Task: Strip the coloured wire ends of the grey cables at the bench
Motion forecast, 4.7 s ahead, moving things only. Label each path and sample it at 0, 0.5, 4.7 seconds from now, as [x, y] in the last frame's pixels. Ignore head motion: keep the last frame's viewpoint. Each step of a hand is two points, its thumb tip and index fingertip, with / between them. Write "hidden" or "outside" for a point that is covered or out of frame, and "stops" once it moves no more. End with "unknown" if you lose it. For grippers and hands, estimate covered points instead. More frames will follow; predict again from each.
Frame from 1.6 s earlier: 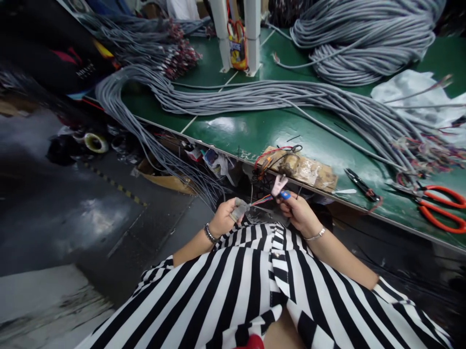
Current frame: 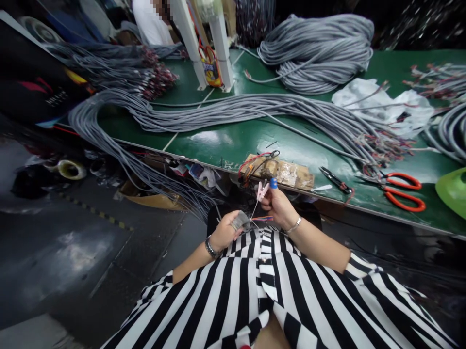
left hand: [246, 217]/[244, 227] [246, 216]/[251, 214] [221, 135]/[219, 127]
right hand: [272, 179]/[263, 192] [286, 194]/[284, 199] [402, 140]/[408, 142]

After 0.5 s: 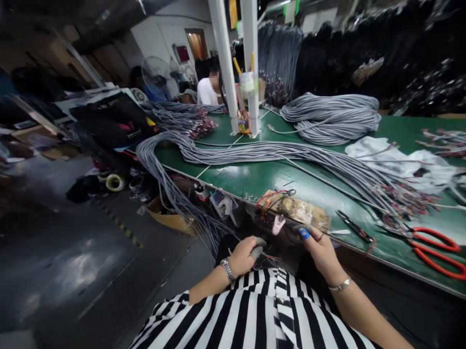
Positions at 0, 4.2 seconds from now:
left hand: [261, 249]/[266, 248] [246, 170]/[245, 163]
right hand: [302, 231]/[301, 237] [423, 194]/[430, 197]

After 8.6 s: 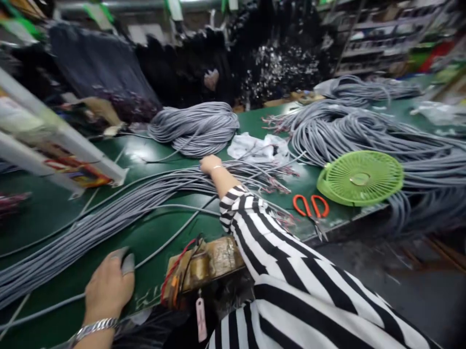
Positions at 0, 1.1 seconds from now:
orange-handled scissors: [312, 212] [301, 194]
left hand: [134, 255]/[132, 248] [136, 229]/[138, 228]

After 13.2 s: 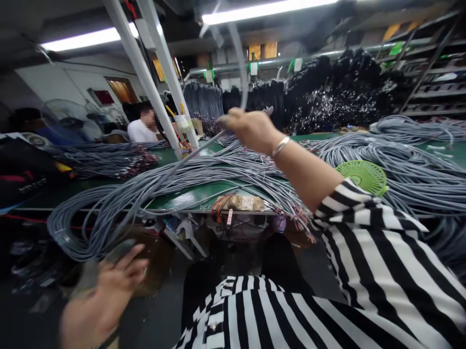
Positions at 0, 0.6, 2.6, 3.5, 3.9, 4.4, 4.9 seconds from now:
long grey cable: [211, 142] hidden [199, 198] [202, 184] [203, 187] [203, 187] hidden
left hand: [137, 245]/[145, 240] [128, 279]/[138, 271] [172, 195]/[176, 192] [179, 195]/[181, 193] [182, 196]/[182, 189] [183, 196]/[181, 190] [194, 203]/[189, 196]
right hand: [243, 123]/[238, 126] [207, 192]/[205, 189] [226, 187]/[224, 187] [230, 167]/[230, 169] [239, 139]/[242, 141] [291, 162]/[292, 161] [312, 196]/[310, 192]

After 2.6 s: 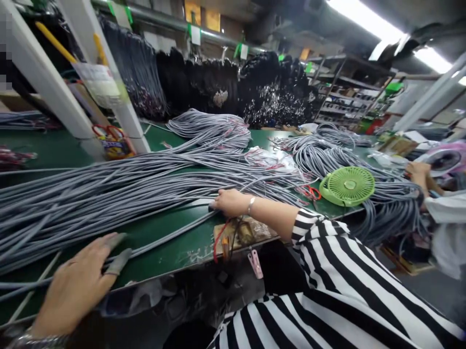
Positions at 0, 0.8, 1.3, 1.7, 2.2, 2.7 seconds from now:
long grey cable: [171, 234] [176, 209] [178, 214] [178, 214] hidden hidden
left hand: [113, 255]/[120, 240] [133, 248]/[131, 237] [140, 246]/[131, 228] [144, 247]/[130, 233] [183, 259]/[161, 245] [232, 201]/[230, 191]
right hand: [224, 209]/[219, 209] [234, 180]/[232, 182] [238, 135]/[236, 138] [309, 170]/[305, 168] [321, 205]/[315, 199] [319, 205]/[315, 201]

